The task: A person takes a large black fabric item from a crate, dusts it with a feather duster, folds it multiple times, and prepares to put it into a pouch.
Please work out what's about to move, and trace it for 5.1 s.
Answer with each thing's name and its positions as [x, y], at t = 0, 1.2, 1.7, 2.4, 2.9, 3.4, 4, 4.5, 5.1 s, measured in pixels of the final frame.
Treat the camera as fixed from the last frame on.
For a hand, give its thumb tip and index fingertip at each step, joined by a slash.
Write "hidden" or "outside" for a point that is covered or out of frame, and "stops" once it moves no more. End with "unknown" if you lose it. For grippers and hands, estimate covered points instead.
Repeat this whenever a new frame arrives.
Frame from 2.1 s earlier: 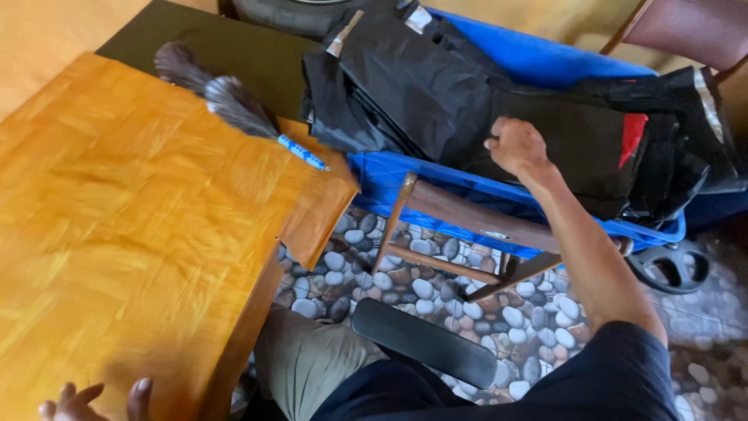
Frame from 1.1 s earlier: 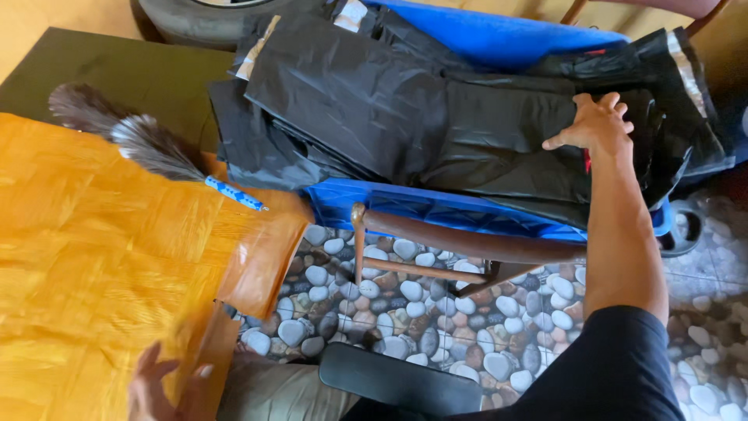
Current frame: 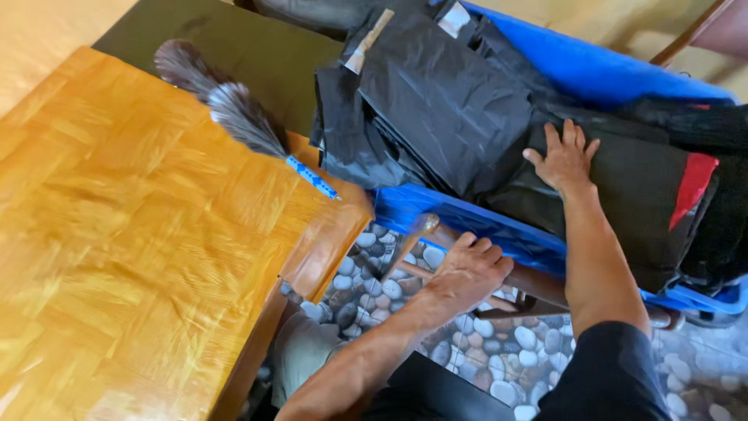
black fabric garment with red trim: [526, 146] [550, 178] [538, 206] outside outside outside [8, 415] [46, 391] [12, 402]
left hand: [508, 279]/[504, 272] [515, 169]/[530, 142] [476, 157]/[484, 163] outside outside [157, 410]/[156, 409] outside outside outside
right hand: [524, 152]/[548, 125] [561, 218]/[558, 224] [704, 226]/[671, 241] outside outside [292, 383]/[279, 391] [237, 250]/[240, 223] [335, 182]/[333, 162] [281, 174]/[299, 148]

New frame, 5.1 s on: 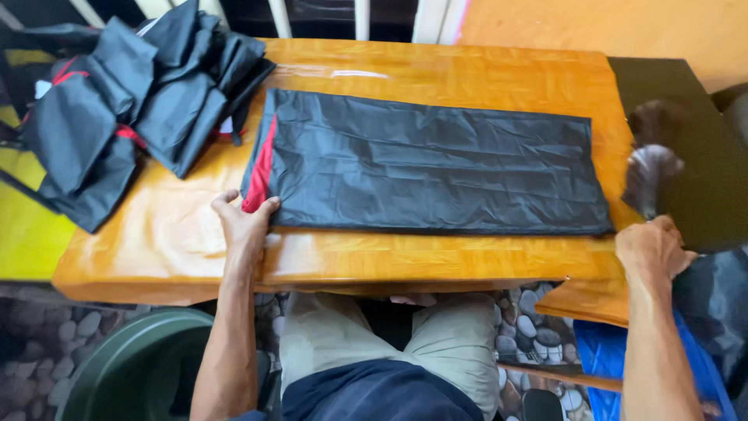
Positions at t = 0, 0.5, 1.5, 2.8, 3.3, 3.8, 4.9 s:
black fabric garment with red trim: [427, 166] [424, 173] [415, 174] [403, 185] [409, 172] stops
feather duster with blue handle: [650, 170] [306, 183] [419, 195] [564, 199] [287, 217] [644, 149] [613, 173]
left hand: [275, 206]/[237, 202] [267, 205]/[249, 205] [267, 211]/[250, 212] [264, 215]/[249, 218] [265, 215]/[254, 203] [266, 214]/[254, 219] [263, 212]/[251, 217]
right hand: [640, 233]/[671, 235] [371, 268]/[347, 233] [478, 291]/[462, 255] [561, 310]/[580, 269] [370, 313]/[344, 281] [588, 273]/[612, 238] [625, 249]/[625, 244]

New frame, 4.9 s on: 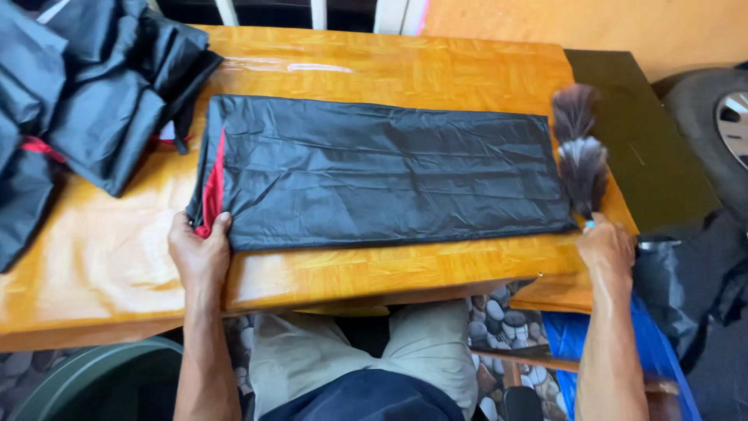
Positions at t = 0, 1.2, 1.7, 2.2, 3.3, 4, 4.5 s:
black fabric garment with red trim: [380, 173] [399, 172] [395, 173] [381, 187] stops
feather duster with blue handle: [582, 164] [583, 169] [583, 169] [583, 169] [405, 71] [384, 186] [484, 173]
left hand: [225, 221]/[212, 228] [343, 224]/[310, 192] [344, 229]/[326, 210] [346, 255]/[333, 255] [375, 233]/[322, 177] stops
right hand: [593, 237]/[593, 231] [367, 167]/[367, 171] [365, 208]/[366, 211] [349, 249]/[356, 222] [468, 176]/[466, 151] [459, 218]/[455, 206] [557, 217]/[549, 208]

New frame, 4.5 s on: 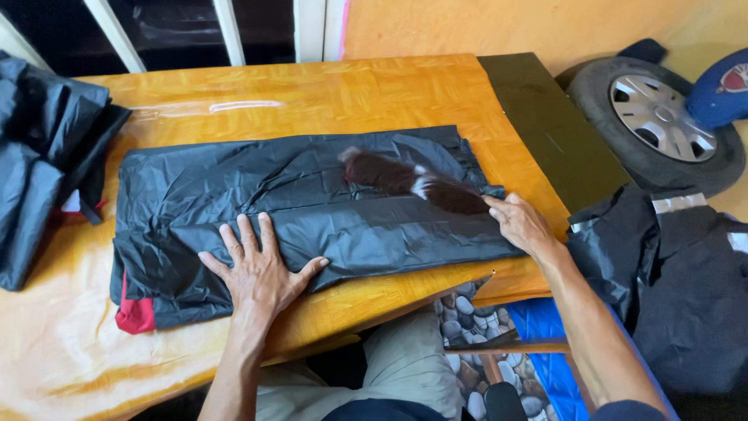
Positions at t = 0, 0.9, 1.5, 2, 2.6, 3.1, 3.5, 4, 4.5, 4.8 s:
black fabric garment with red trim: [310, 216] [310, 216] [310, 216] [310, 216] [325, 211] [319, 233] [307, 248] [300, 238] [309, 239] [317, 241]
feather duster with blue handle: [423, 184] [337, 269] [366, 230] [286, 241] [447, 129] [507, 169] [422, 199] [295, 277] [629, 178] [542, 231]
left hand: [325, 268]/[264, 222] [306, 281]/[258, 245] [349, 290]/[317, 248] [332, 303]/[317, 253] [308, 257]/[304, 213] [326, 290]/[327, 302] [329, 311]/[332, 334] [321, 313]/[326, 334] [306, 308]/[323, 324] [306, 309]/[326, 323]
right hand: [495, 216]/[486, 208] [437, 346]/[407, 313] [427, 321]/[420, 293] [363, 324]/[341, 299] [463, 228]/[471, 222] [480, 273]/[484, 273] [501, 276]/[500, 268] [415, 284]/[411, 280] [717, 273]/[699, 284] [654, 263]/[656, 276]

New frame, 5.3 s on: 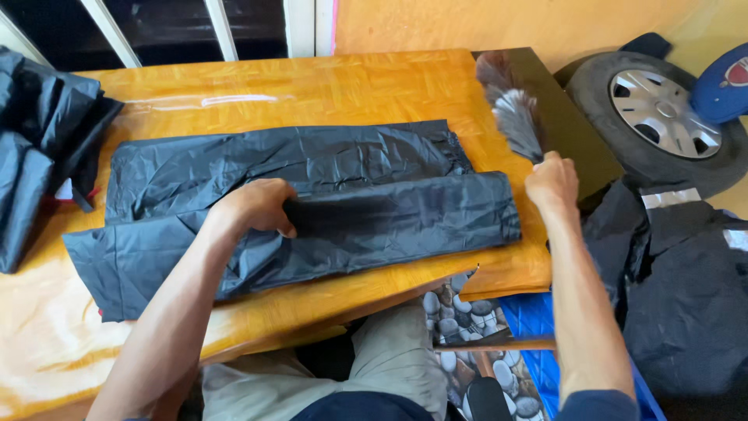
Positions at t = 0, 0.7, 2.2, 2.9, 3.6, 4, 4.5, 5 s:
black fabric garment with red trim: [304, 210] [298, 204] [312, 194] [324, 223] [320, 225] [273, 131] [296, 207] [290, 205]
feather duster with blue handle: [514, 113] [498, 141] [498, 141] [498, 141] [498, 141] [498, 141] [496, 132] [387, 99]
left hand: [291, 244]/[290, 221] [277, 219]/[253, 199] [147, 270]/[96, 245] [161, 226]/[85, 190] [207, 180]/[210, 170] [146, 179]/[145, 184] [238, 303]/[242, 262] [277, 272]/[260, 226]
right hand: [540, 174]/[547, 173] [449, 202]/[448, 179] [308, 144]/[307, 130] [296, 159]/[317, 161] [411, 160]/[403, 149] [484, 131]/[467, 128] [482, 182]/[499, 176] [424, 221]/[422, 186]

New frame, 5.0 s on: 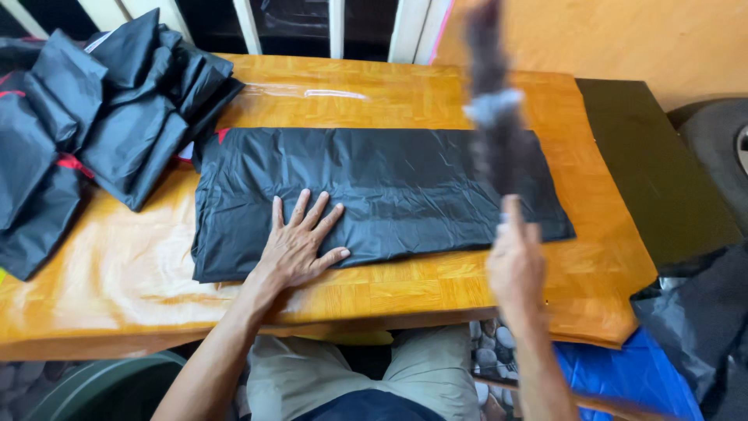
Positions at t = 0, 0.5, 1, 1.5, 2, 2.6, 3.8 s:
feather duster with blue handle: [493, 115] [460, 184] [451, 148] [375, 144] [310, 217] [287, 392] [582, 178]
left hand: [350, 261]/[342, 215] [352, 260]/[342, 213] [337, 248]/[307, 201] [302, 252]/[256, 223] [297, 228]/[260, 183] [422, 200]/[401, 201] [366, 250]/[340, 194]
right hand: [506, 244]/[510, 208] [501, 297]/[490, 257] [491, 273]/[493, 243] [406, 229]/[400, 201] [388, 280]/[373, 252] [410, 392]/[384, 374] [596, 271]/[596, 242]

